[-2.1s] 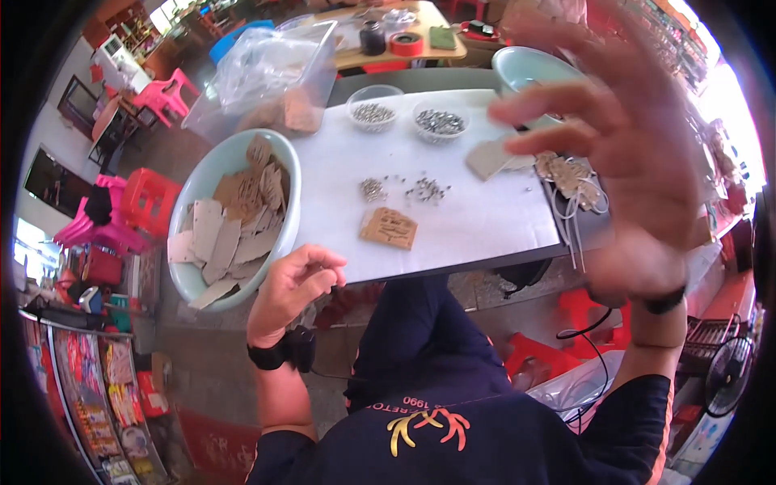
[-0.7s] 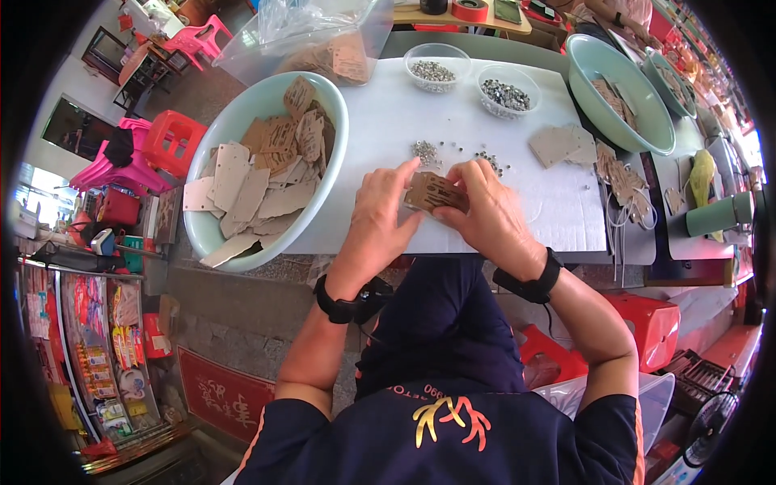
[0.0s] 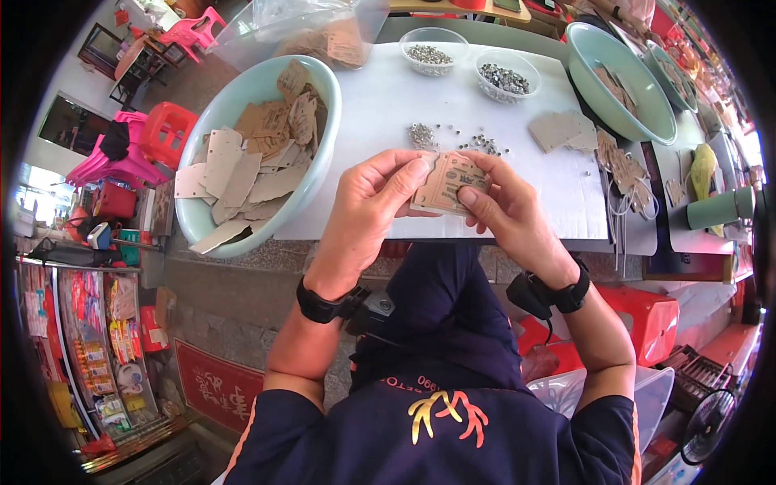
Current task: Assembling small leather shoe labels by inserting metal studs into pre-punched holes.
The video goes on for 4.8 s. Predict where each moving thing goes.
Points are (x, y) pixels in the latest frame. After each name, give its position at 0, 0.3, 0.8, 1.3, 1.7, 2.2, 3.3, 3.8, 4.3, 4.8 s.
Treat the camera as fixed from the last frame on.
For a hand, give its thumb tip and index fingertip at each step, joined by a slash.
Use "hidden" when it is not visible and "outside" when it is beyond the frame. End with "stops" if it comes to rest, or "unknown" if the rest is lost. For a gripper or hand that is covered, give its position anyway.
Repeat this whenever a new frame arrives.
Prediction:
brown printed leather label with grey backing: (446, 184) (469, 186) (481, 186) (475, 185) (477, 185) (485, 193) (485, 196) (490, 195) (492, 195) (499, 199)
left hand: (420, 163)/(436, 163) (432, 164)/(447, 158) (450, 167)/(461, 161) (450, 166)/(457, 159) (467, 171)/(467, 158) (480, 173)/(477, 159) (481, 170)/(478, 159) (491, 173)/(486, 163) (495, 175)/(495, 163) (492, 161)/(498, 158)
right hand: (462, 195)/(457, 162) (494, 202)/(492, 163) (504, 202)/(513, 165) (494, 199)/(503, 163) (492, 200)/(502, 168) (511, 177)/(494, 189) (513, 186)/(499, 185) (517, 185)/(501, 185) (516, 187)/(500, 187) (531, 185)/(499, 185)

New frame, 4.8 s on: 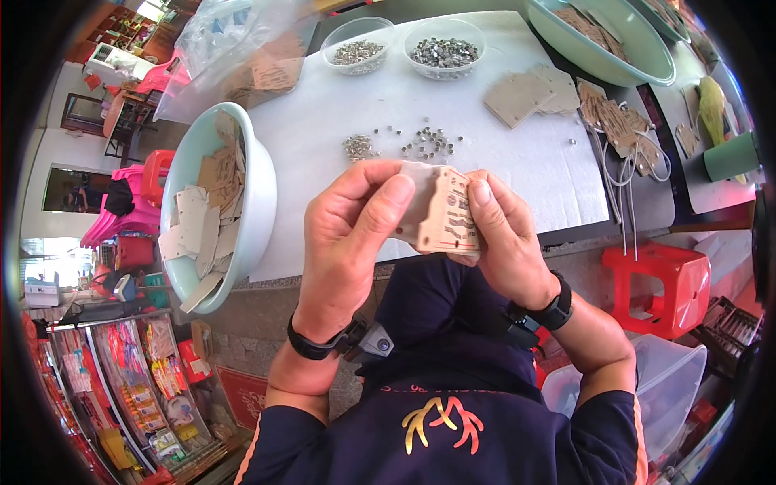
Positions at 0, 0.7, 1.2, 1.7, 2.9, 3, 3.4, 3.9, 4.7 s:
brown printed leather label with grey backing: (439, 211) (438, 213) (436, 212) (430, 210) (407, 227) (400, 227) (394, 245) (386, 251) (383, 236)
left hand: (398, 180)/(415, 168) (407, 195)/(424, 177) (401, 192)/(418, 176) (396, 188)/(412, 177) (383, 218)/(390, 204) (374, 219)/(381, 206) (371, 240)/(378, 226) (365, 249)/(370, 230) (363, 235)/(368, 215)
right hand: (477, 185)/(441, 192) (474, 190)/(458, 199) (465, 193)/(455, 199) (458, 188)/(451, 196) (434, 203)/(438, 206) (451, 174)/(454, 173) (447, 137)/(452, 131) (388, 158)/(391, 154) (394, 160)/(402, 153)

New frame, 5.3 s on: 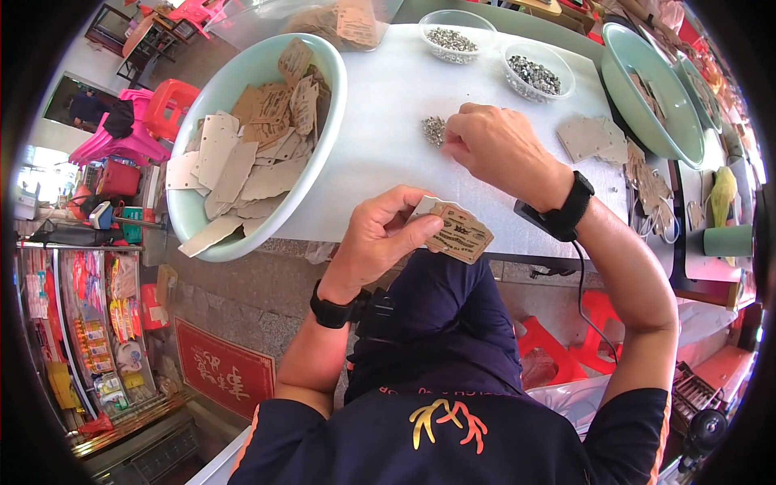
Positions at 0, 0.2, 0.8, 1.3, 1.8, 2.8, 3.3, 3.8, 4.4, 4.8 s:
brown printed leather label with grey backing: (452, 229) (453, 229) (453, 220) (458, 210) (460, 201) (473, 214) (475, 216) (475, 213) stops
small silver stud post: hidden hidden (457, 183) (457, 180) (457, 176) (468, 193) (470, 194) (473, 193) hidden hidden
left hand: (434, 222)/(442, 206) (434, 221)/(443, 206) (436, 210)/(443, 196) (444, 202)/(450, 188) (430, 175)/(446, 179) (452, 193)/(452, 197) (455, 195)/(454, 200) (458, 192)/(455, 199) (457, 187)/(455, 194) (453, 182)/(455, 190)
right hand: (455, 145)/(464, 141) (461, 143)/(469, 141) (467, 176)/(476, 166) (473, 167)/(480, 166) (473, 175)/(466, 173) (481, 198)/(474, 200) (486, 195)/(479, 201) (485, 194)/(480, 199) (478, 184)/(468, 201) (485, 189)/(478, 192)

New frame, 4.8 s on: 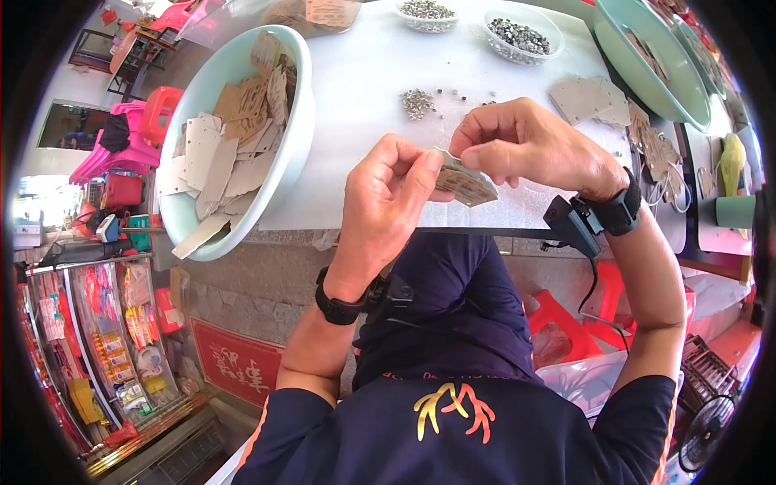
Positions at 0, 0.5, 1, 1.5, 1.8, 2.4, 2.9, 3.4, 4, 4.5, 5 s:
brown printed leather label with grey backing: (461, 181) (462, 178) (453, 167) (453, 170) (455, 174) (449, 168) (445, 171) (465, 213) (472, 216) (441, 201) (439, 200)
left hand: (434, 154)/(439, 163) (434, 155)/(440, 162) (433, 144)/(438, 148) (435, 154)/(443, 148) (434, 154)/(437, 148) (430, 153)/(427, 140) (434, 155)/(433, 136) (442, 188)/(445, 168) (454, 189)/(457, 179) (421, 177)/(422, 168) (420, 180)/(421, 168)
right hand: (471, 160)/(465, 164) (470, 160)/(460, 159) (472, 173)/(460, 153) (463, 160)/(456, 148) (460, 156)/(455, 155) (458, 146)/(441, 139) (461, 154)/(451, 137) (471, 189)/(463, 183) (481, 199)/(477, 191) (482, 120)/(479, 119) (453, 86)/(458, 83)

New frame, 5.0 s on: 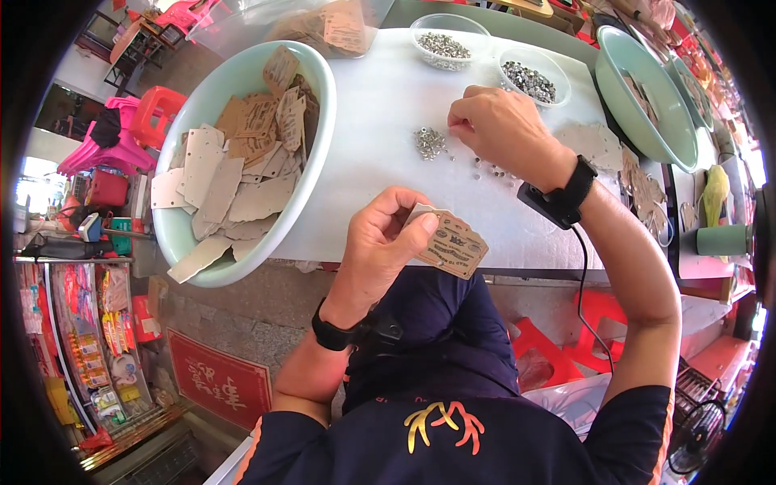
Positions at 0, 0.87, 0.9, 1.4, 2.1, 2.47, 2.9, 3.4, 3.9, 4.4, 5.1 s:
brown printed leather label with grey backing: (447, 241) (444, 233) (445, 235) (449, 240) (462, 230) (468, 234) (478, 235) (480, 236) (488, 246) (495, 240) (472, 221)
round silver stud cap: hidden (509, 214) (512, 214) (503, 211) (473, 219) (479, 220) (486, 223) hidden hidden hidden (457, 193)
left hand: (431, 221)/(432, 209) (420, 208)/(421, 197) (420, 209)/(422, 197) (428, 213)/(426, 204) (456, 221)/(449, 211) (467, 226)/(459, 218) (474, 230)/(468, 222) (475, 236)/(475, 224) (474, 240)/(469, 233) (482, 241)/(471, 232) (445, 208)/(439, 192)
right hand: (462, 127)/(466, 123) (528, 220)/(530, 214) (530, 218)/(530, 212) (517, 218)/(520, 211) (483, 228)/(490, 222) (487, 229)/(493, 223) (491, 232)/(498, 223) (496, 226)/(507, 208) (495, 238)/(502, 221) (499, 234)/(506, 220) (505, 223)/(492, 230)

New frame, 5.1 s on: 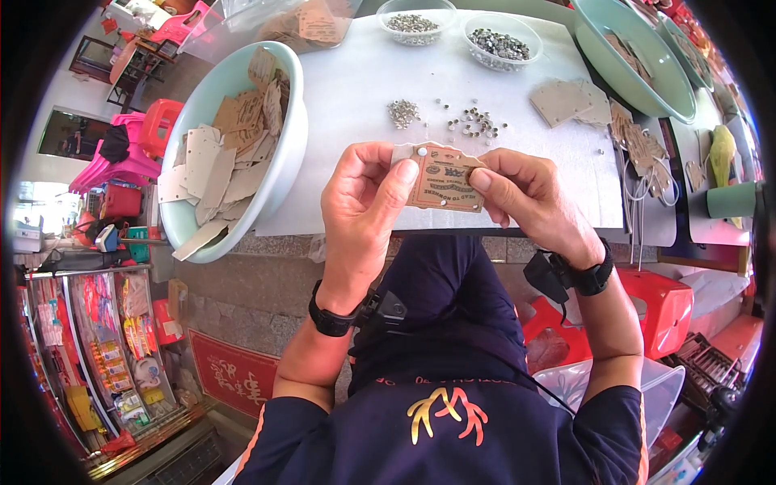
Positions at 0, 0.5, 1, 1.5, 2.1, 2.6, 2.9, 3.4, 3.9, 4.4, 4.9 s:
brown printed leather label with grey backing: (440, 178) (421, 191) (378, 210) (376, 211) (380, 202) (394, 196) (397, 192) (405, 188) (438, 206) (439, 213) hidden
round silver stud cap: (422, 152) (400, 162) (359, 188) (358, 189) (360, 177) (375, 168) (380, 164) (388, 159) (427, 177) (432, 185) hidden
small silver stud post: hidden hidden hidden (423, 121) (443, 150) (459, 178) (464, 177) (467, 174) hidden hidden hidden
left hand: (408, 165)/(403, 153) (416, 183)/(427, 164) (376, 203)/(383, 188) (374, 202)/(383, 187) (380, 192)/(388, 176) (394, 187)/(401, 171) (398, 185)/(406, 166) (405, 178)/(409, 160) (442, 203)/(439, 179) (446, 212)/(444, 187) unknown
right hand: (475, 177)/(468, 189) (458, 187)/(452, 202) (458, 131)/(460, 132) (437, 123)/(443, 118) (477, 180)/(476, 173) (491, 188)/(481, 180) (487, 178)/(481, 175) (483, 174)/(482, 170) (469, 187)/(457, 197) (475, 195)/(464, 203) (471, 195)/(462, 199)

